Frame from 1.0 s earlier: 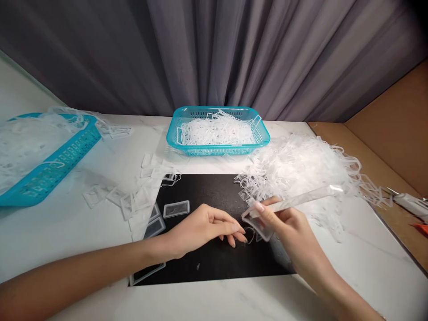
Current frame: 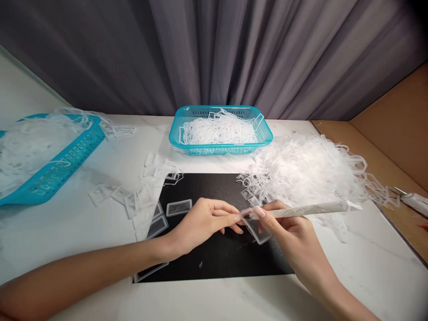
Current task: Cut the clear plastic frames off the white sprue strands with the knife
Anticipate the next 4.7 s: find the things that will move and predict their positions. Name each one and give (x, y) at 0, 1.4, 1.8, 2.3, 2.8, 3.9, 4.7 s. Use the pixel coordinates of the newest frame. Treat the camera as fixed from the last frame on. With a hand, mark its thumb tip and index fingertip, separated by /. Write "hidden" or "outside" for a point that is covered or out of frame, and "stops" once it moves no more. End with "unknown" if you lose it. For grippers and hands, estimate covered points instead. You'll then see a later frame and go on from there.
white-handled craft knife: (301, 210) (301, 237) (299, 236) (299, 230) (297, 254) (347, 190) (301, 192)
clear rectangular plastic frame: (257, 226) (247, 216) (246, 214) (246, 211) (240, 212) (246, 201) (242, 208)
left hand: (245, 215)/(246, 220) (244, 214)/(245, 221) (244, 215)/(246, 222) (242, 214)/(246, 223) (242, 212)/(249, 225) (232, 204)/(236, 210) (229, 193)/(233, 198)
right hand: (258, 209)/(262, 234) (249, 218)/(244, 222) (248, 218)/(244, 223) (251, 213)/(249, 219) (248, 220)/(241, 223) (297, 184)/(292, 193) (275, 194)/(271, 199)

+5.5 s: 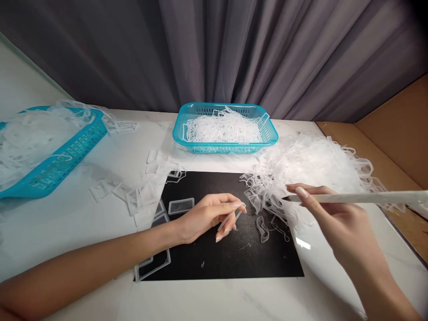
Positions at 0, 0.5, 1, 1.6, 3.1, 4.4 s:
white-handled craft knife: (358, 198) (320, 209) (299, 207) (307, 217) (303, 196) (305, 199)
clear rectangular plastic frame: (233, 217) (244, 222) (245, 229) (246, 215) (283, 211) (290, 212)
left hand: (240, 203)/(245, 213) (246, 220)/(256, 207) (251, 229)/(255, 212) (244, 222)/(250, 218) (223, 186)/(225, 193) (241, 223)/(230, 226)
right hand: (299, 194)/(293, 200) (270, 209)/(262, 216) (262, 208)/(262, 222) (257, 214)/(252, 230) (301, 187)/(303, 190) (300, 187)/(302, 192)

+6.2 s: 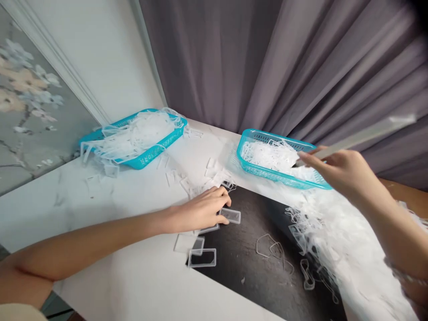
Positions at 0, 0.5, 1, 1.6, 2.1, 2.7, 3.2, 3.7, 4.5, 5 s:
white-handled craft knife: (354, 140) (301, 227) (340, 243) (342, 239) (366, 251) (404, 292) (396, 270) (417, 276) outside outside
clear rectangular plastic frame: (230, 216) (249, 231) (275, 243) (274, 238) (277, 243) (278, 250) (287, 242) (290, 237) (287, 227) (287, 237)
left hand: (229, 220)/(231, 212) (251, 226)/(251, 216) (300, 242)/(285, 246) (298, 234)/(284, 238) (300, 243)/(291, 244) (301, 245)/(299, 251) (290, 241)/(287, 240) (287, 238)/(289, 243) (282, 226)/(283, 232) (284, 234)/(288, 226)
right hand: (298, 154)/(300, 164) (284, 221)/(277, 233) (311, 234)/(302, 248) (312, 233)/(312, 240) (313, 234)/(304, 251) (311, 241)/(297, 240) (322, 236)/(305, 244) (331, 234)/(314, 245) (410, 229)/(384, 232) (351, 230)/(336, 233)

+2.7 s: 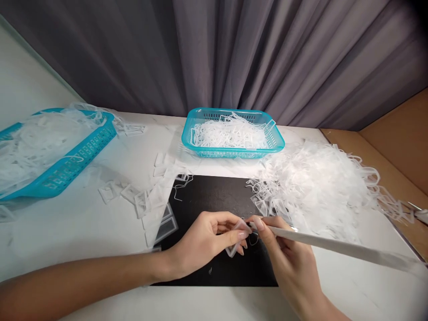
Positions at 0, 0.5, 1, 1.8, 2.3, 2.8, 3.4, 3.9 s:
white-handled craft knife: (331, 244) (323, 226) (339, 225) (372, 195) (347, 201) (286, 209) (296, 216) (300, 227)
clear rectangular plastic frame: (237, 238) (244, 227) (247, 219) (246, 209) (247, 219) (255, 227) (250, 224) (247, 221)
left hand: (249, 231)/(251, 235) (242, 228)/(239, 228) (241, 225)/(243, 229) (235, 214)/(239, 219) (237, 222)/(243, 209) (242, 229)/(251, 215) (241, 229)/(249, 212) (240, 226)/(247, 211)
right hand: (258, 223)/(247, 225) (265, 214)/(253, 227) (274, 209)/(264, 223) (333, 179)/(318, 187) (291, 196)/(282, 202) (258, 211)/(256, 227) (255, 215)/(244, 224) (251, 220)/(240, 227)

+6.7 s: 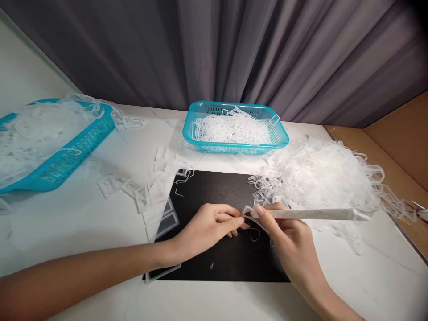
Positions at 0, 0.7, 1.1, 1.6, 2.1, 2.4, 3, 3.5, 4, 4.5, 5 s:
white-handled craft knife: (306, 214) (301, 208) (297, 207) (298, 208) (311, 245) (311, 253) (304, 236) (283, 272) (285, 268) (296, 265) (286, 268)
clear rectangular plastic frame: (250, 212) (255, 217) (255, 215) (254, 216) (245, 212) (245, 212) (245, 209) (243, 211) (244, 208) (244, 207) (242, 204)
left hand: (245, 218)/(247, 221) (245, 215)/(253, 222) (246, 218)/(253, 226) (245, 218)/(251, 228) (244, 217)/(250, 228) (241, 217)/(249, 226) (243, 217)/(248, 228) (239, 218)/(247, 231) (242, 213)/(248, 230) (243, 211)/(251, 221) (243, 211)/(249, 224)
right hand: (258, 208)/(256, 228) (258, 208)/(259, 230) (258, 208)/(262, 228) (257, 209)/(258, 229) (253, 222)/(244, 216) (251, 222)/(243, 215) (250, 218)/(244, 215) (248, 220)/(244, 227) (248, 223)/(243, 226) (251, 224)/(242, 221) (248, 223)/(243, 225)

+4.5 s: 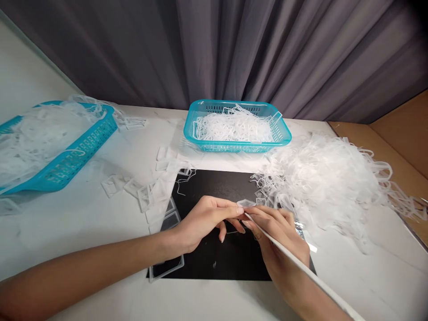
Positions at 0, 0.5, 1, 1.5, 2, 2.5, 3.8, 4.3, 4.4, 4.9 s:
white-handled craft knife: (300, 264) (289, 266) (292, 265) (291, 266) (330, 238) (367, 193) (378, 195) (372, 196) (365, 193) hidden
clear rectangular plastic frame: (246, 205) (244, 202) (244, 200) (241, 207) (249, 209) (254, 204) (236, 202) hidden hidden hidden
left hand: (245, 210)/(253, 219) (245, 210)/(251, 222) (245, 213)/(249, 217) (245, 214)/(249, 219) (246, 218)/(249, 224) (243, 213)/(245, 221) (226, 193)/(223, 198) (212, 111)/(212, 97) (210, 114)/(211, 113) (165, 168)/(172, 167)
right hand: (253, 222)/(245, 220) (251, 221)/(245, 224) (253, 222)/(244, 220) (249, 222)/(242, 222) (261, 212)/(253, 211) (322, 180)/(315, 184) (332, 180)/(329, 188) (338, 180)/(333, 189) (340, 181)/(334, 186) unknown

